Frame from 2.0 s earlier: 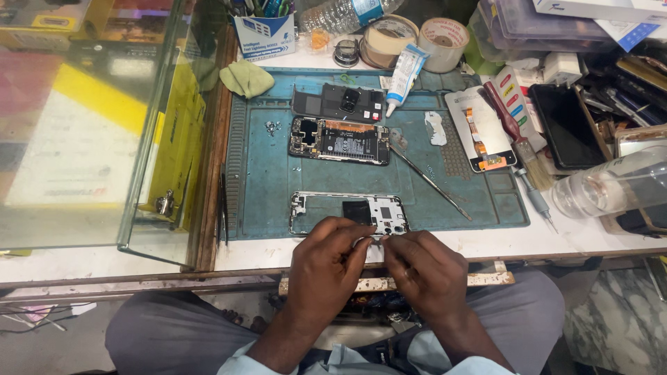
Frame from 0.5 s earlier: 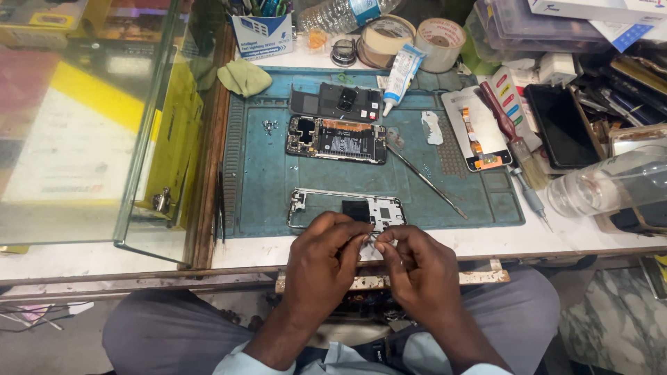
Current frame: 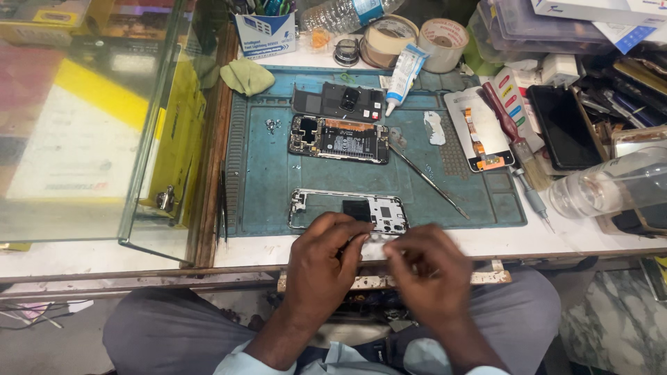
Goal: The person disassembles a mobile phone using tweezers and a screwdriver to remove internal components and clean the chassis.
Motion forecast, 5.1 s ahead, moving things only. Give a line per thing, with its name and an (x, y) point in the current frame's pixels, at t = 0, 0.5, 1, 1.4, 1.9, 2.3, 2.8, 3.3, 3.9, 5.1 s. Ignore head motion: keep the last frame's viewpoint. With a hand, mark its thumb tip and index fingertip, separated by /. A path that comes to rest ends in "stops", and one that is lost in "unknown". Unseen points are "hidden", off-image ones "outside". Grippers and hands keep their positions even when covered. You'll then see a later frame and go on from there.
silver phone mid-frame: (347, 211) (341, 212) (333, 212) (340, 216) (341, 222) (344, 232) (346, 235) (343, 236) (344, 241) (336, 214)
left hand: (364, 236)/(367, 223) (355, 236)/(361, 228) (349, 236)/(357, 230) (352, 235)/(358, 227) (357, 235)/(363, 228) (362, 245)/(367, 235) (366, 250)/(367, 240) (361, 247)/(364, 233) (356, 244)/(369, 221) (357, 262)/(367, 241)
right hand: (386, 249)/(391, 242) (389, 230)/(389, 225) (380, 234)/(379, 229) (401, 225)/(407, 219) (388, 245)/(392, 234) (390, 250)/(395, 240) (384, 254)/(387, 245) (387, 254)/(385, 243) (387, 258)/(390, 248) (380, 267)/(392, 253)

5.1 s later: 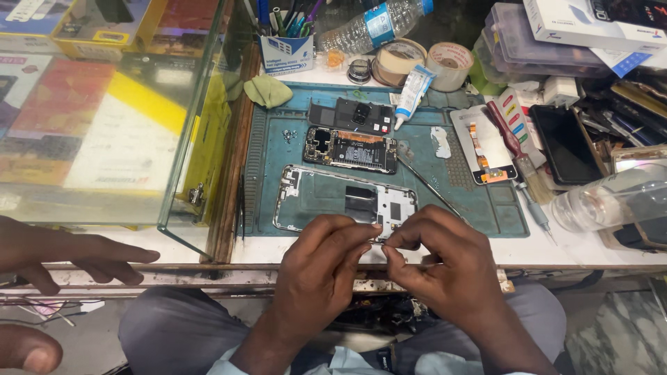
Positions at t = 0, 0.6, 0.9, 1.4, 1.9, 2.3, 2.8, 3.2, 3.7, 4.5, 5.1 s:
silver phone mid-frame: (346, 204) (336, 209) (332, 216) (292, 199) (47, 102) hidden hidden hidden hidden hidden hidden
silver perforated tweezers: hidden (440, 298) (435, 297) (446, 308) (466, 274) (454, 265) (482, 257) (480, 183) (458, 167) (467, 171) (467, 171)
left hand: (364, 247)/(374, 226) (362, 252)/(354, 246) (364, 254)/(354, 251) (338, 239)/(323, 235) (100, 193)/(66, 178) (126, 164)/(105, 154) (139, 173)/(123, 162) (182, 185)/(167, 171) (344, 186)/(341, 176) (346, 171)/(319, 121) (350, 170)/(322, 123)
right hand: (386, 254)/(396, 242) (392, 254)/(400, 242) (389, 257)/(399, 245) (388, 253)/(403, 241) (423, 239)/(429, 230) (414, 234)/(418, 226) (453, 233)/(455, 225) (482, 194)/(481, 165) (461, 166)/(457, 158) (442, 201)/(449, 195) (449, 199)/(455, 199)

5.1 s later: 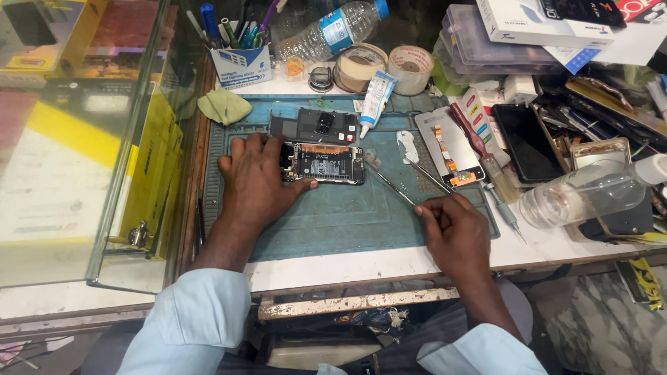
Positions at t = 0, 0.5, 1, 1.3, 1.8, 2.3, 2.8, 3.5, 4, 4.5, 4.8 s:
opened phone body with battery: (321, 164) (323, 164) (327, 165) (327, 166) (337, 179) stops
long metal pry tool: (401, 195) (447, 160) (445, 138) (438, 140) (436, 139) (436, 139) (436, 139) (436, 139) (436, 139) (436, 139) (427, 130)
left hand: (314, 187)/(280, 139) (316, 189)/(283, 146) (319, 194)/(284, 149) (319, 196)/(286, 154) (326, 209)/(302, 160) (277, 134)/(266, 116) (301, 125)/(299, 110) (330, 133)/(324, 130) (329, 154)/(327, 149) (324, 158)/(319, 151) (330, 163)/(327, 157)
right hand: (419, 210)/(424, 209) (454, 161)/(460, 164) (456, 140)/(460, 139) (453, 149)/(460, 145) (433, 190)/(438, 184) (421, 200)/(425, 200) (420, 202)/(426, 201) (430, 198)/(428, 192) (423, 176)/(420, 165) (410, 132)/(414, 129) (442, 136)/(449, 130)

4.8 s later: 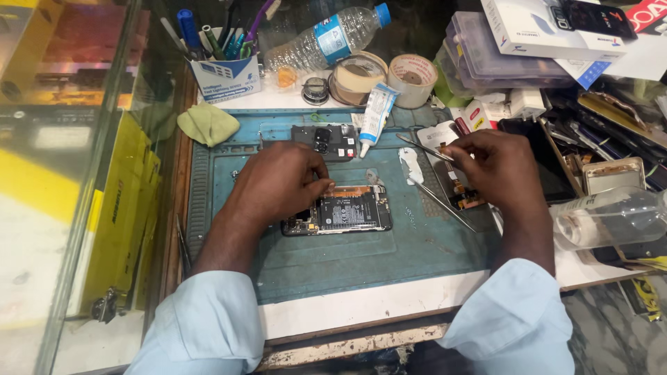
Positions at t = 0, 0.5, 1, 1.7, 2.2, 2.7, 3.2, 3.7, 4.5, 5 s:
long metal pry tool: (438, 154) (423, 156) stops
silver perforated tweezers: (442, 205) (442, 205) (443, 204) (456, 151) (448, 128) (452, 135) (435, 141) (419, 153) (424, 178) (424, 178)
left hand: (325, 188)/(322, 180) (327, 184)/(324, 178) (328, 181)/(324, 176) (329, 181)/(325, 176) (329, 184)/(325, 180) (329, 185)/(324, 182) (317, 160)/(311, 157) (330, 176)/(324, 172) (322, 167)/(317, 162) (324, 171)/(319, 166)
right hand: (449, 154)/(455, 147) (469, 142)/(473, 133) (432, 198)/(436, 188) (471, 131)/(465, 131) (436, 139)/(447, 112) (441, 146)/(451, 136) (431, 157)/(443, 152) (418, 176)/(431, 160) (444, 147)/(450, 145) (465, 150)/(470, 141)

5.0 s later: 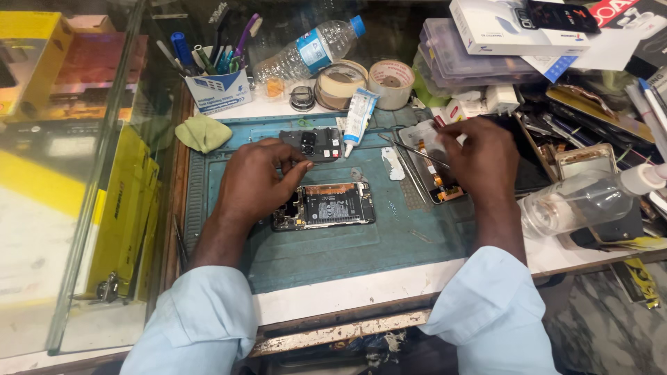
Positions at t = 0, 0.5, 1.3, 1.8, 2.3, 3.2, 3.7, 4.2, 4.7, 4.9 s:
long metal pry tool: (427, 157) (413, 148) (413, 161) stops
silver perforated tweezers: (409, 171) (409, 171) (409, 171) (409, 171) (410, 150) (428, 111) (424, 116) (422, 121) (407, 131) (403, 133)
left hand: (307, 166)/(302, 161) (307, 169)/(303, 165) (310, 162)/(305, 160) (312, 174)/(306, 169) (298, 158)/(293, 155) (267, 133)/(258, 139) (239, 125)/(239, 126) (272, 143)/(272, 136) (304, 183)/(298, 168) (311, 189)/(308, 175)
right hand: (442, 140)/(446, 132) (429, 156)/(434, 151) (442, 119)/(440, 109) (414, 142)/(431, 149) (403, 172)/(417, 167) (412, 129)/(419, 120) (408, 131)/(415, 125) (410, 133)/(414, 128) (390, 146)/(390, 138) (387, 148)/(387, 141)

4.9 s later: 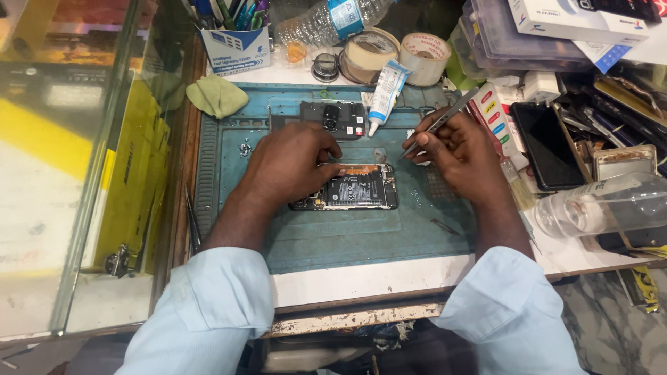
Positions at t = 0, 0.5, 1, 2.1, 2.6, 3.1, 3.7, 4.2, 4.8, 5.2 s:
opened phone body with battery: (343, 187) (347, 189) (344, 208) (341, 213) (347, 203) (345, 198) (353, 200) stops
silver perforated tweezers: (440, 122) (433, 124) (452, 116) (428, 229) (443, 225) (445, 228) (442, 252) (450, 252) (126, 244) outside
left hand: (337, 172)/(335, 158) (355, 228)/(356, 170) (330, 244)/(368, 191) (325, 255)/(368, 203) (362, 246)/(356, 158) (362, 243)/(324, 135) (346, 237)/(356, 138) (348, 236)/(357, 139) (355, 203)/(357, 148) (356, 208)/(357, 151)
right hand: (421, 136)/(421, 128) (415, 135)/(418, 126) (429, 127)/(436, 115) (402, 226)/(403, 210) (415, 216)/(416, 205) (417, 218)/(419, 206) (415, 241)/(420, 225) (419, 240)/(421, 225) (186, 303)/(190, 251) (17, 319)/(18, 262)

